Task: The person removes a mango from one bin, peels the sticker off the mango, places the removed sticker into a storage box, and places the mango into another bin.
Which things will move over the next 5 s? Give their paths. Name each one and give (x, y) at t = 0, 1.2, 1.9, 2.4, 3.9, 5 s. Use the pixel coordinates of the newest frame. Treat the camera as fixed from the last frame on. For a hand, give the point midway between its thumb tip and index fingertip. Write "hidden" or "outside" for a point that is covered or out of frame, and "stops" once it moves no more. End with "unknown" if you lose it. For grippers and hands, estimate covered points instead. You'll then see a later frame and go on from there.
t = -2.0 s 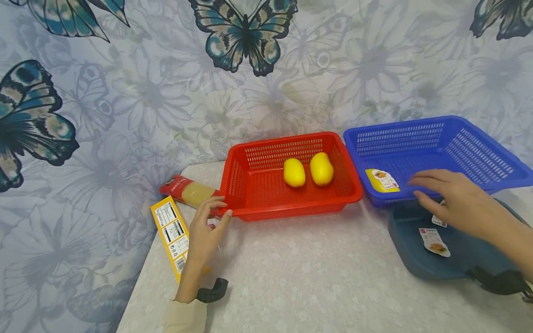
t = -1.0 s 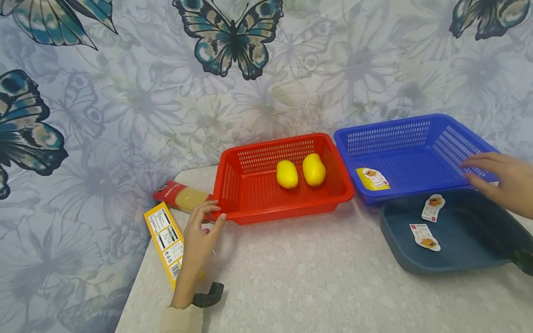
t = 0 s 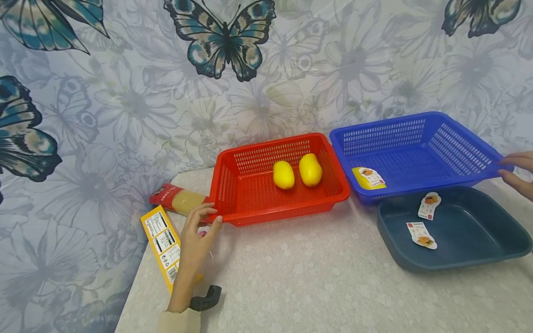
yellow mango: (368, 179) (368, 179) (368, 179) (368, 179) (377, 171) (379, 169)
white printed fruit sticker: (371, 177) (371, 177) (371, 177) (371, 177) (378, 167) (376, 163)
left hand: (212, 213) (281, 189) (348, 162) (365, 162) (369, 167) (372, 163)
right hand: (491, 160) (486, 169) (488, 170) (491, 168) stops

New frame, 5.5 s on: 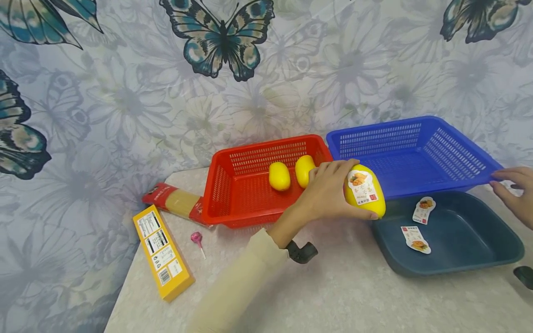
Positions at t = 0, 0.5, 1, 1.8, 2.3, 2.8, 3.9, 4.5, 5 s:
yellow mango: (365, 192) (354, 215) (338, 237) (315, 261) (309, 268) stops
white printed fruit sticker: (362, 187) (351, 210) (335, 233) (312, 257) (306, 265) (307, 263) (312, 265) (310, 265) (307, 263)
left hand: (359, 187) (348, 209) (333, 233) (310, 257) (304, 265) stops
right hand: (482, 174) (483, 175) (486, 173) (485, 173) (485, 174) (462, 174) (318, 248) (311, 254) (310, 253)

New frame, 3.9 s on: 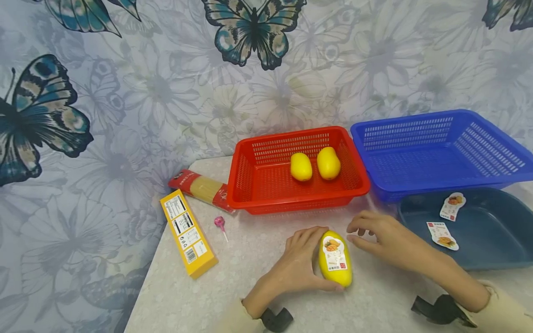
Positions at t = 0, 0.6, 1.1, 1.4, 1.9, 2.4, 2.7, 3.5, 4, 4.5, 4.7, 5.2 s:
white printed fruit sticker: (335, 253) (333, 253) (331, 250) (338, 236) (408, 210) (456, 207) (476, 212) (491, 220) (486, 240) stops
right hand: (342, 237) (334, 243) (333, 242) (342, 228) (412, 205) (464, 201) (485, 204) (496, 214) (476, 200) (412, 190) (395, 189) (366, 192)

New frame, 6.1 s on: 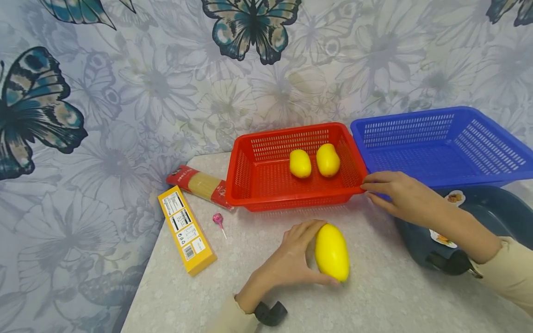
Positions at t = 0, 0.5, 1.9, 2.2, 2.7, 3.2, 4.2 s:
yellow mango: (331, 253) (309, 223) (279, 150) (278, 158) (279, 164) (283, 166) (279, 168)
left hand: (324, 251) (301, 220) (274, 147) (273, 155) (274, 161) (277, 163) (278, 163)

